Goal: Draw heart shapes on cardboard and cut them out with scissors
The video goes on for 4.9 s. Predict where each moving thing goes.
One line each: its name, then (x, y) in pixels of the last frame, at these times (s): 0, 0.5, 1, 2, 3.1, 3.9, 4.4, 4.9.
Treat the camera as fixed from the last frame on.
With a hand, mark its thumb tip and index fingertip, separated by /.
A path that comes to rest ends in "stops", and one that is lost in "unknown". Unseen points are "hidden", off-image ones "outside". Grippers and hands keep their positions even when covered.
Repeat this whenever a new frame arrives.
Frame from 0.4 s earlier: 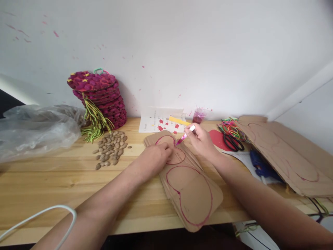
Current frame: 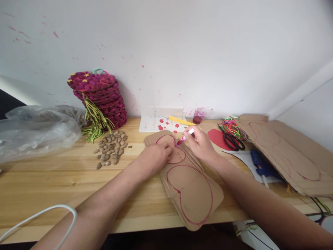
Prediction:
white pen with pink-stained tip: (185, 137) (184, 138) (187, 140) (185, 139) (186, 139) (190, 142) (193, 145) (196, 148)
right hand: (185, 133)/(186, 136) (184, 133)/(185, 137) (187, 135)/(188, 139) (185, 134)/(185, 138) (186, 135)/(187, 139) (191, 139)/(191, 142) (194, 142)/(194, 145) (196, 146)/(196, 149)

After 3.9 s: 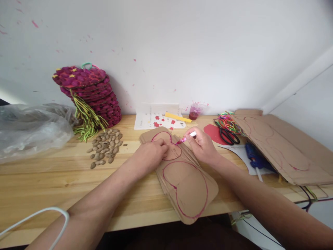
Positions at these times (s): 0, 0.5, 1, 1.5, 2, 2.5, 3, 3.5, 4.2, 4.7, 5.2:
white pen with pink-stained tip: (186, 138) (189, 141) (192, 144) (191, 143) (189, 142) (192, 146) (192, 150) (191, 142) (191, 148) (186, 154) (188, 152)
right hand: (187, 134)/(187, 138) (190, 138)/(190, 140) (192, 142)/(192, 144) (190, 141)/(190, 143) (190, 140)/(189, 143) (192, 144)/(192, 146) (193, 148)/(192, 151) (191, 137)/(193, 141) (191, 145)/(191, 148) (186, 151)/(185, 155) (188, 148)/(188, 151)

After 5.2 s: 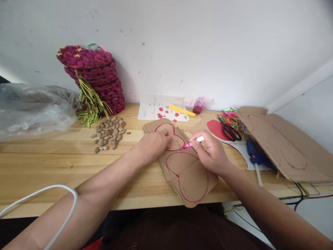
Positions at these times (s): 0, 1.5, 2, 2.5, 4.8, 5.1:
white pen with pink-stained tip: (192, 143) (180, 144) (184, 144) (193, 141) (176, 145) (179, 146)
right hand: (193, 140)/(192, 143) (180, 142)/(179, 147) (184, 141)/(183, 144) (193, 138)/(193, 140) (177, 144)/(176, 147) (180, 144)/(179, 147)

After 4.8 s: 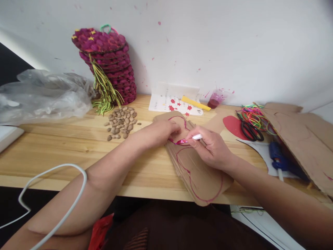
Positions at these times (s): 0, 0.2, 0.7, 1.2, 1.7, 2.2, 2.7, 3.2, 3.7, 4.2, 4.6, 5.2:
white pen with pink-stained tip: (189, 140) (192, 141) (197, 139) (182, 135) (179, 128) (179, 128) (176, 129) (175, 133) (175, 130) (176, 133) stops
right hand: (189, 138)/(188, 141) (193, 139)/(192, 142) (197, 138)/(196, 141) (180, 131)/(182, 136) (177, 127)/(177, 131) (178, 128)/(177, 129) (175, 129)/(174, 131) (176, 131)/(175, 136) (175, 129)/(174, 133) (175, 132)/(175, 136) stops

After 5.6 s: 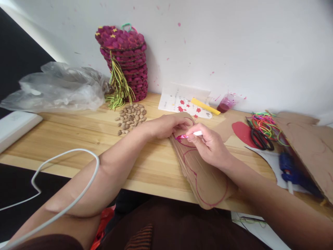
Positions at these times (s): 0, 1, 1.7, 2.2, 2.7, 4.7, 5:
white pen with pink-stained tip: (189, 135) (195, 140) (190, 137) (193, 139) (191, 137) (253, 147) (254, 147)
right hand: (189, 135)/(189, 138) (196, 138)/(196, 142) (192, 136)/(189, 139) (194, 138)/(195, 141) (191, 136)/(189, 139) (259, 148)/(254, 146) (259, 148)/(255, 146)

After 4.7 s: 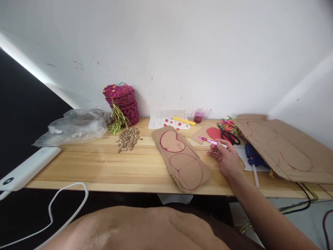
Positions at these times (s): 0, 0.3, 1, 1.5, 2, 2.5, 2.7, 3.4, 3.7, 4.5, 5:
white pen with pink-stained tip: (212, 142) (214, 142) (209, 108) (201, 113) (201, 113) (201, 113) (201, 113) (201, 113) (201, 113) hidden hidden
heart-shaped cardboard template: (171, 142) (171, 142) (171, 142) (171, 142) (171, 141) (171, 141) (176, 136) (197, 132) (196, 130) hidden hidden
small cardboard sheet with two heart outlines: (180, 157) (180, 157) (180, 157) (180, 157) (181, 157) (179, 158) (181, 157) (180, 158) (178, 157) (185, 132) (180, 133)
right hand: (216, 142)/(217, 141) (217, 141)/(219, 142) (208, 108)/(209, 106) (183, 138)/(187, 139) (177, 149)/(182, 141) (180, 145)/(182, 142) (185, 136)/(188, 135) (201, 130)/(203, 135) (186, 141)/(195, 146) (201, 122)/(200, 125) (196, 124)/(195, 131)

